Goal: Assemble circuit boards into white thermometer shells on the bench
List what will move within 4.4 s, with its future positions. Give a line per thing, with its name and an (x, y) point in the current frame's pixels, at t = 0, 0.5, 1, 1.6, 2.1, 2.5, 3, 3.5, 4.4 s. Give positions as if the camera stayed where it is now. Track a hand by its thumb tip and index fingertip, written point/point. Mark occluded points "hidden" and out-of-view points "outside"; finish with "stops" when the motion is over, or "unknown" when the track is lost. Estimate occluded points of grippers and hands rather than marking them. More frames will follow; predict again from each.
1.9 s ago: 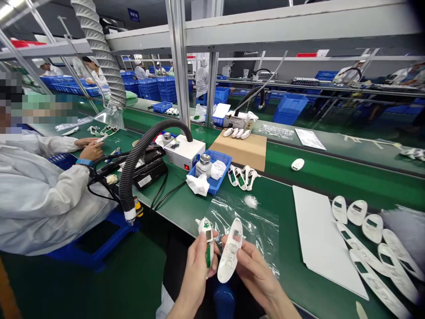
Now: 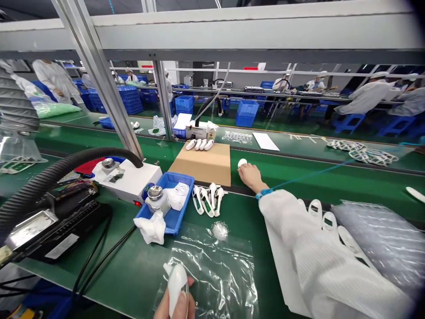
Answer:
thermometer body with circuit board: hidden (171, 311) outside (242, 284) (256, 274) (257, 271) (250, 298) (252, 302) (249, 298)
white thermometer front cover: hidden outside outside (247, 289) (261, 278) (261, 275) (253, 302) stops
white thermometer front cover: (242, 164) (233, 202) stops
right hand: (237, 172)/(239, 173) (241, 240)/(236, 235) outside (308, 271)/(300, 271) (299, 268)/(296, 267) (325, 277)/(328, 285) (287, 316)/outside (288, 316)/outside (282, 315)/outside

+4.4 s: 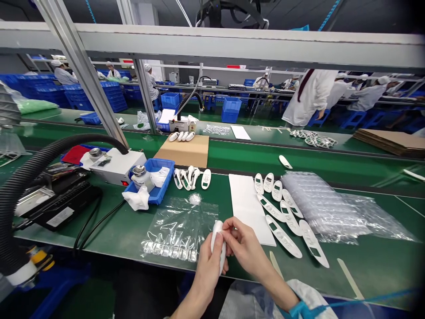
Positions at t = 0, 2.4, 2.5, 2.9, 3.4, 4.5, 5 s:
thermometer body with circuit board: (216, 244) (194, 137) stops
white thermometer front cover: (220, 246) (194, 136) stops
thermometer body with circuit board: (178, 179) (182, 180) (181, 183) (176, 214) (162, 196) (157, 227) (110, 282)
white thermometer front cover: (285, 162) (285, 162) (285, 162) (285, 162) (285, 162) (188, 209) (114, 279)
right hand: (222, 229)/(225, 235) (183, 176)/(187, 182) (182, 180)/(188, 190) (181, 204)/(186, 211) (194, 194)/(198, 199) (201, 189)/(198, 196) (213, 276)/(188, 267)

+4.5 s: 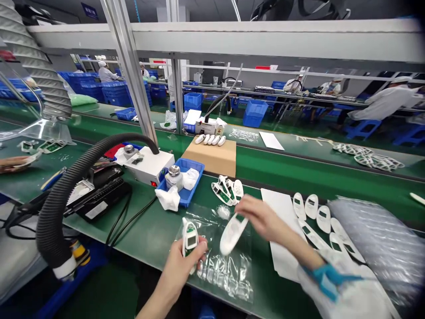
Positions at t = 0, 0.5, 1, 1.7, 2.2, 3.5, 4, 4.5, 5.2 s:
thermometer body with circuit board: (190, 243) (139, 294) (142, 312) outside (202, 303) outside outside outside outside
white thermometer front cover: (233, 233) (154, 303) outside outside outside outside outside outside outside
small clear display lens: hidden hidden hidden (248, 294) (262, 303) (211, 287) (59, 301) (61, 289) (142, 302)
left hand: (206, 243)/(206, 244) (161, 287)/(159, 278) (162, 303)/(162, 296) outside/(146, 313) (224, 305)/(219, 302) outside/(203, 307) outside/(62, 311) (33, 304)/(74, 291) outside/(119, 302)
right hand: (241, 207)/(235, 214) (250, 315)/(222, 297) outside/(224, 318) (256, 298)/(249, 294) (269, 300)/(267, 310) (211, 310)/(204, 311) (68, 283)/(65, 310) (66, 282)/(70, 297) (153, 308)/outside

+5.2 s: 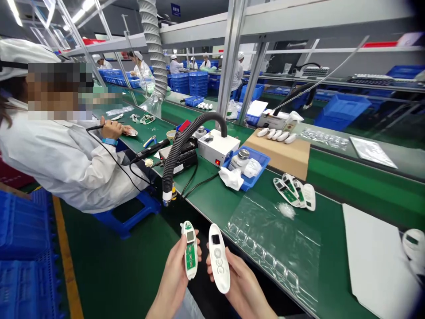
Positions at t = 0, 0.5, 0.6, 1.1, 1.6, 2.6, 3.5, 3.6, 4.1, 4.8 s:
thermometer body with circuit board: (190, 250) (227, 257) (230, 258) (260, 271) outside (356, 281) (342, 277) (337, 274) (316, 246) (301, 167)
white thermometer front cover: (218, 258) (235, 263) (238, 264) (268, 279) outside (361, 284) (350, 285) (345, 283) (321, 247) (304, 166)
white thermometer front cover: outside outside outside outside outside outside outside outside outside (324, 165)
left hand: (188, 233)/(196, 232) (238, 251)/(231, 239) (243, 252)/(235, 240) (278, 268)/(271, 255) outside (364, 254)/(392, 301) (369, 268)/(371, 295) (369, 269)/(364, 288) (320, 229)/(311, 226) (307, 165)/(302, 159)
right hand: (226, 246)/(211, 251) (238, 274)/(230, 249) (241, 274)/(233, 250) (276, 288)/(267, 264) outside/(372, 317) (415, 285)/(419, 297) (369, 268)/(373, 275) (369, 263)/(369, 269) (329, 247)/(333, 223) (329, 167)/(329, 166)

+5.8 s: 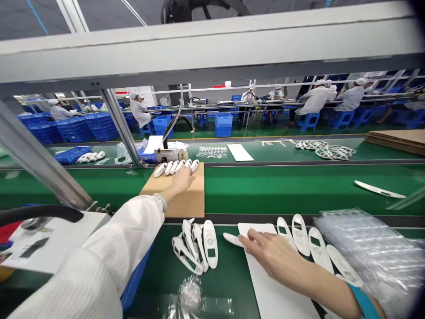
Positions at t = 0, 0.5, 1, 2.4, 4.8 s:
white thermometer front cover: (236, 240) (257, 272) (264, 279) (264, 279) hidden
thermometer body with circuit board: (187, 255) (186, 264) outside hidden hidden
left hand: (196, 175)/(191, 173) (181, 269)/(190, 266) outside unknown
right hand: (254, 244)/(242, 240) (270, 277)/(254, 265) outside unknown

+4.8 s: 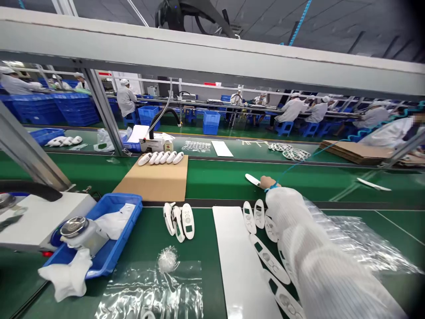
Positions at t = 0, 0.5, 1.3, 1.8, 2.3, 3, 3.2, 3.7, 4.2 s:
white thermometer front cover: hidden (222, 256) (270, 238) (270, 238) (270, 238) (270, 238) hidden hidden hidden

